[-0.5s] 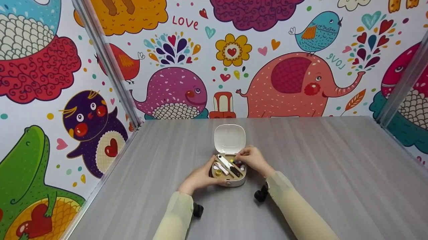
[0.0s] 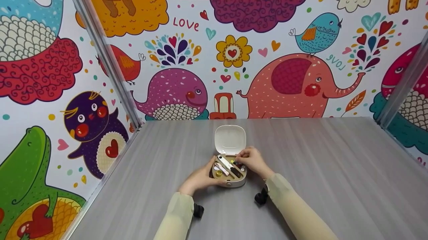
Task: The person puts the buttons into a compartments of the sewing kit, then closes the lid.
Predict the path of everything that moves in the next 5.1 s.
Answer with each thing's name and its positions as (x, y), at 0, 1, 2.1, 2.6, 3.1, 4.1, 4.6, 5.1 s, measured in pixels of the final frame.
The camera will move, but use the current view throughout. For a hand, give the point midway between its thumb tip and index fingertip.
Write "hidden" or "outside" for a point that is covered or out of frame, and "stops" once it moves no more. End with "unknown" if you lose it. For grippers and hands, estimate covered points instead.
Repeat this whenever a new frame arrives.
left hand: (220, 170) (220, 170) (221, 170) (214, 158) (214, 138) (216, 134) (215, 137) (215, 146)
right hand: (236, 163) (243, 170) stops

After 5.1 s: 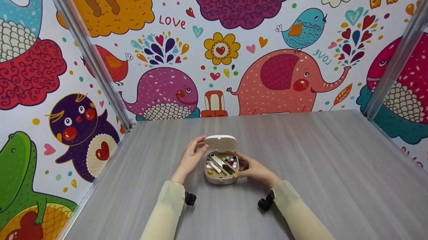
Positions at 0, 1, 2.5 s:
left hand: (207, 145) (210, 165) (211, 170)

